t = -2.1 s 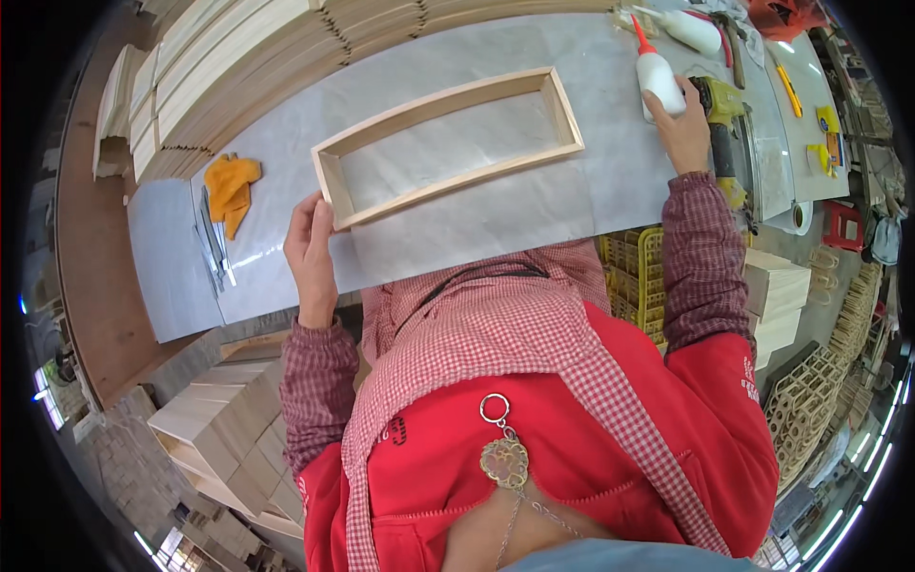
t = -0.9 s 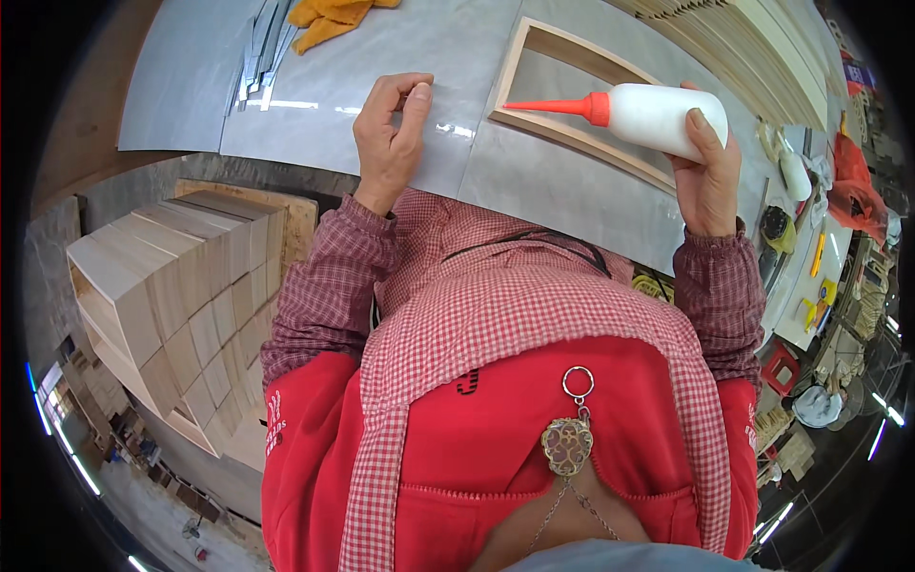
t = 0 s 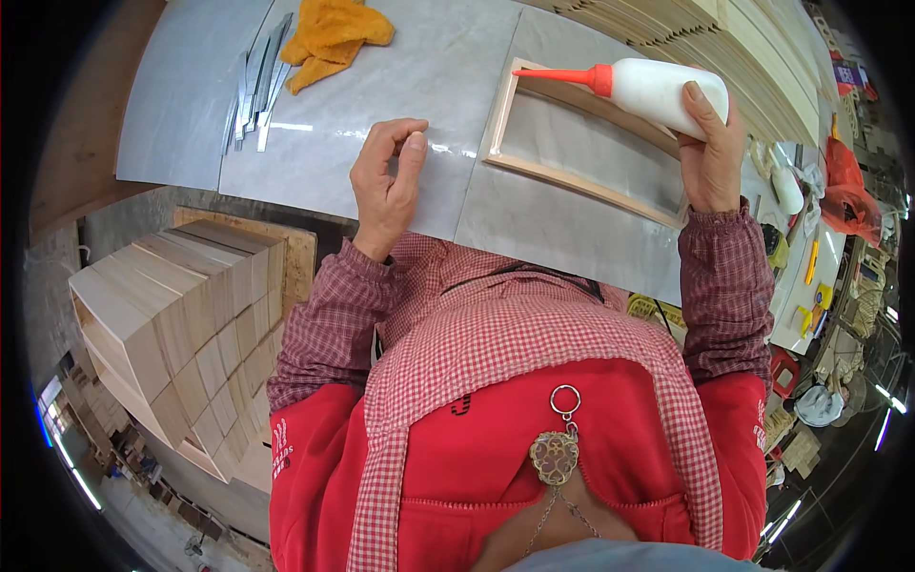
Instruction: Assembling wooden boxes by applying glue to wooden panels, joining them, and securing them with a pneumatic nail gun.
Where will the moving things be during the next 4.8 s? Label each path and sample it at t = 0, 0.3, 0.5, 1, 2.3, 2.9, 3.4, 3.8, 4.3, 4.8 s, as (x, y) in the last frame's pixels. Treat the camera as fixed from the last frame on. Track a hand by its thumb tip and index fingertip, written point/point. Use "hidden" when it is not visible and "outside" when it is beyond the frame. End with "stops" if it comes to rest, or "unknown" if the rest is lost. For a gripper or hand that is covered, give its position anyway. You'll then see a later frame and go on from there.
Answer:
white glue bottle with red nozzle: (658, 92) (662, 83) (684, 101) (743, 168) (753, 271) (677, 203) (657, 187) (718, 242) (747, 288) (785, 252)
right hand: (691, 89)/(686, 70) (694, 81)/(693, 69) (713, 98)/(712, 86) (764, 167)/(764, 153) (765, 276)/(770, 260) (708, 206)/(709, 170) (686, 183)/(696, 151) (737, 246)/(745, 219) (760, 293)/(768, 279) (787, 261)/(785, 263)

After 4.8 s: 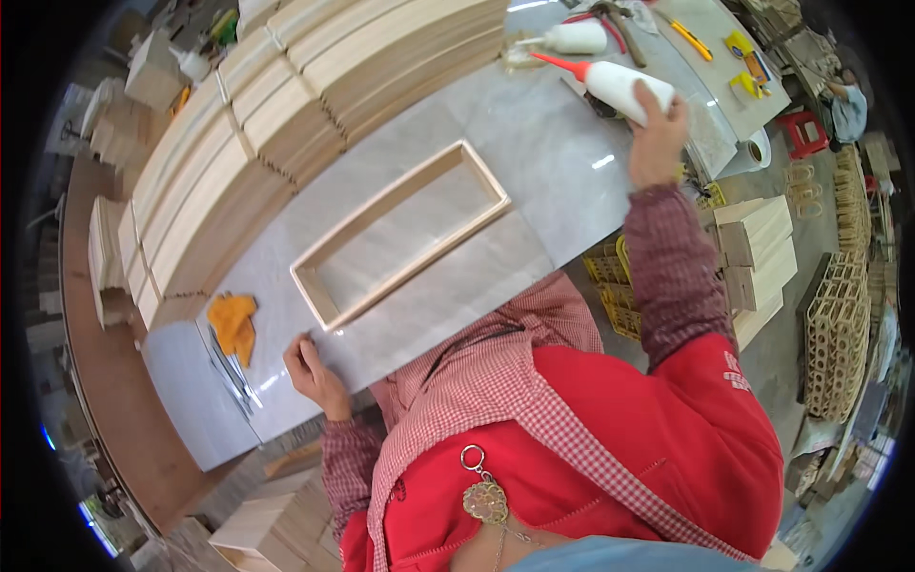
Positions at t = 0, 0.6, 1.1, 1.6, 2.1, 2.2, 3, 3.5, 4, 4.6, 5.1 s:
white glue bottle with red nozzle: (620, 87) (577, 117) stops
flat wooden panel: hidden (778, 229) (769, 224) (793, 211) (480, 269) (447, 278) (428, 194) (433, 197) (431, 208) (431, 210) (439, 203)
left hand: (304, 346)/(306, 337) (292, 335)/(294, 326) (288, 335)/(283, 329) (280, 333)/(274, 325) (508, 324)/(523, 257) (493, 323)/(511, 258) (438, 241)/(435, 173) (445, 248)/(441, 186) (435, 271)/(428, 200) (430, 272)/(431, 205) (465, 253)/(452, 179)
right hand: (638, 88)/(651, 86) (707, 154)/(731, 149) (751, 226)/(765, 249) (805, 232)/(790, 224) (570, 215)/(529, 227) (517, 214)/(483, 246) (519, 210)/(505, 190) (515, 210)/(506, 195) (509, 230)/(498, 214) (513, 232)/(498, 216) (501, 216)/(489, 194)

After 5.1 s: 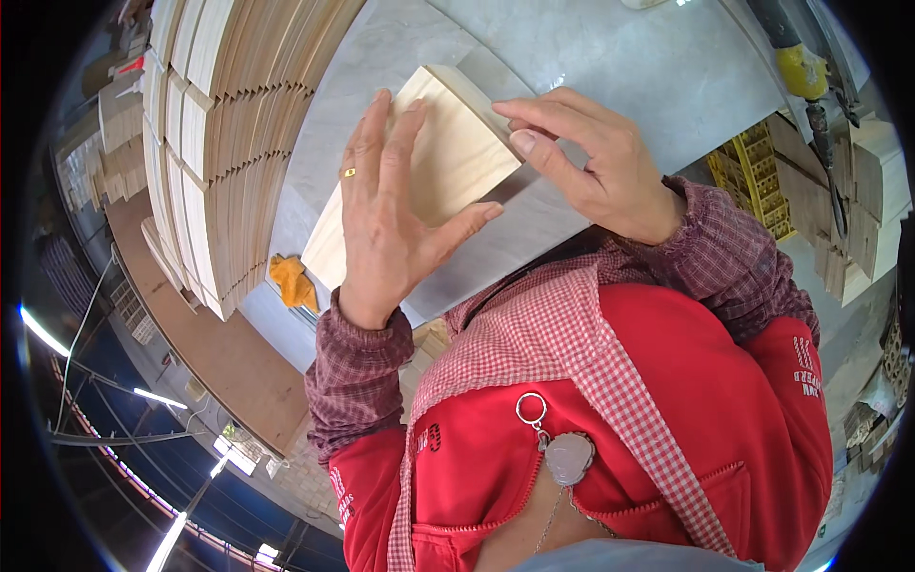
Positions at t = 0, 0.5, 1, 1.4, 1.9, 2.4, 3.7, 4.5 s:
flat wooden panel: (412, 177) (402, 170) (408, 173) (404, 184) (403, 187) (405, 190) (401, 158) (403, 187)
yellow pneumatic nail gun: (793, 54) (793, 54) (793, 54) (793, 54) (793, 54) (793, 54) (668, 155) outside
left hand: (488, 204)/(437, 110) (489, 197)/(442, 100) (490, 191)/(447, 100) (495, 185)/(447, 98) (491, 192)/(440, 102) (494, 187)/(440, 101) (523, 128)/(457, 52) (506, 151)/(445, 77)
right hand: (532, 146)/(505, 115) (510, 145)/(483, 112) (535, 173)/(511, 136) (546, 178)/(519, 147) (544, 180)/(529, 149) (558, 166)/(529, 149) (697, 247)/(695, 174) (519, 70)/outside

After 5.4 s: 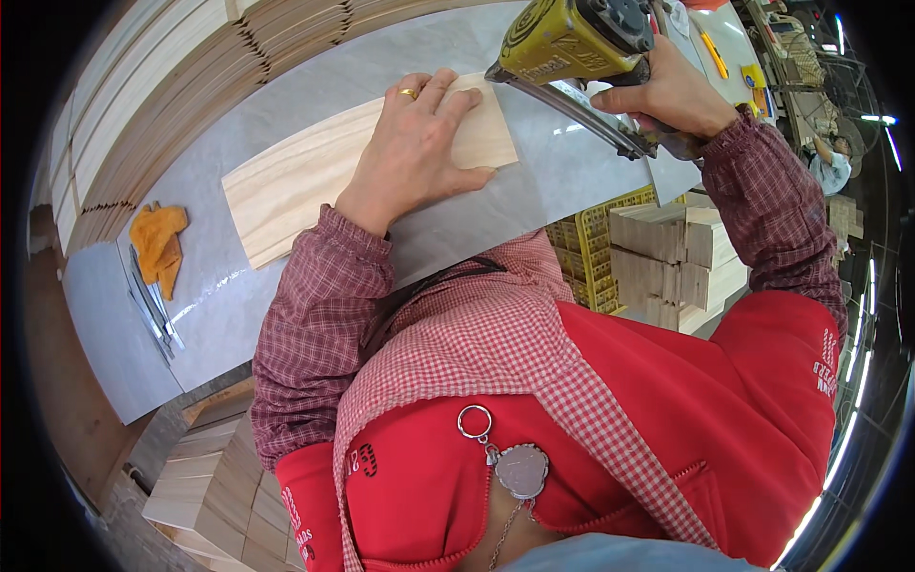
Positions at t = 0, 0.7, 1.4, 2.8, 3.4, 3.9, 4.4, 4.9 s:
yellow pneumatic nail gun: (589, 60) (600, 80) (606, 102) (631, 149) (596, 160) (591, 152) (545, 74) (515, 59)
right hand: (595, 106)/(593, 73) (617, 129)/(609, 91) (622, 147)/(617, 112) (641, 199)/(632, 177) (591, 231)/(581, 197) (587, 224)/(580, 178) (526, 134)/(535, 126) (488, 122)/(499, 107)

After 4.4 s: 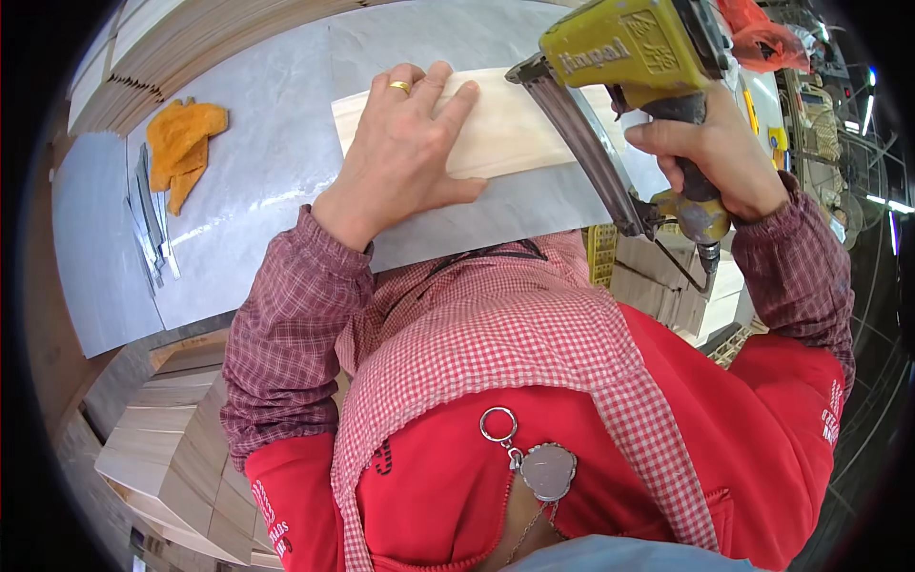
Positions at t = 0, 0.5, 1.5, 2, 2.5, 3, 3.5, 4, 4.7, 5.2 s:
flat wooden panel: (479, 126) (469, 125) (502, 200) stops
yellow pneumatic nail gun: (646, 93) (617, 68) (573, 101) (569, 124) (568, 120) (568, 115) (555, 113) (568, 126) (574, 135) (587, 181)
left hand: (471, 170)/(471, 88) (469, 172)/(474, 89) (512, 228)/(517, 206) (533, 241)/(539, 219) (459, 249)/(468, 228) (460, 257)/(465, 239) (450, 254)/(464, 233) (449, 248)/(466, 230) (448, 245)/(463, 224) (471, 290)/(473, 288)
right hand: (645, 138)/(643, 134) (612, 117)/(616, 107) (600, 150)/(610, 137) (588, 184)/(584, 144) unknown

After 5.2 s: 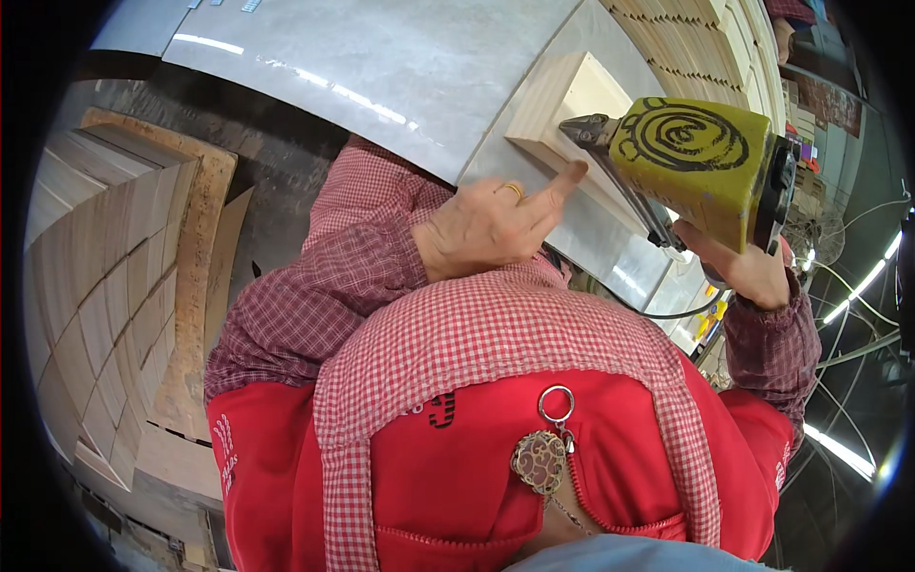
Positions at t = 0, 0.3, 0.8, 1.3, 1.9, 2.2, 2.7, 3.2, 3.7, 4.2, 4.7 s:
rectangular wooden box frame: (543, 109) (543, 109) (543, 109) (611, 190) (634, 152) (634, 153) (635, 131) (610, 6) outside hidden hidden
flat wooden panel: (598, 114) (598, 114) (598, 114) (668, 161) (656, 215) (654, 220) (655, 200) (684, 49) outside hidden hidden
yellow pneumatic nail gun: (692, 172) (686, 177) (671, 181) (741, 264) (715, 275) (705, 271) (745, 315) stops
left hand: (536, 206)/(535, 206) (537, 211)/(519, 219) (530, 209)/(510, 220) (581, 177)/(613, 160) (580, 198)/(658, 194) (590, 184)/(660, 206) (601, 163)/(674, 193) (675, 36)/(649, 27) unknown
right hand: (682, 235)/(692, 182) (676, 243)/(689, 192) (667, 247)/(675, 196) (725, 275)/(726, 274) (697, 284)/(709, 291) (691, 279)/(705, 279) (706, 263)/(715, 243) (686, 247)/(733, 161) (636, 342)/(785, 155) (640, 207)/(657, 134) (624, 200)/(636, 133)

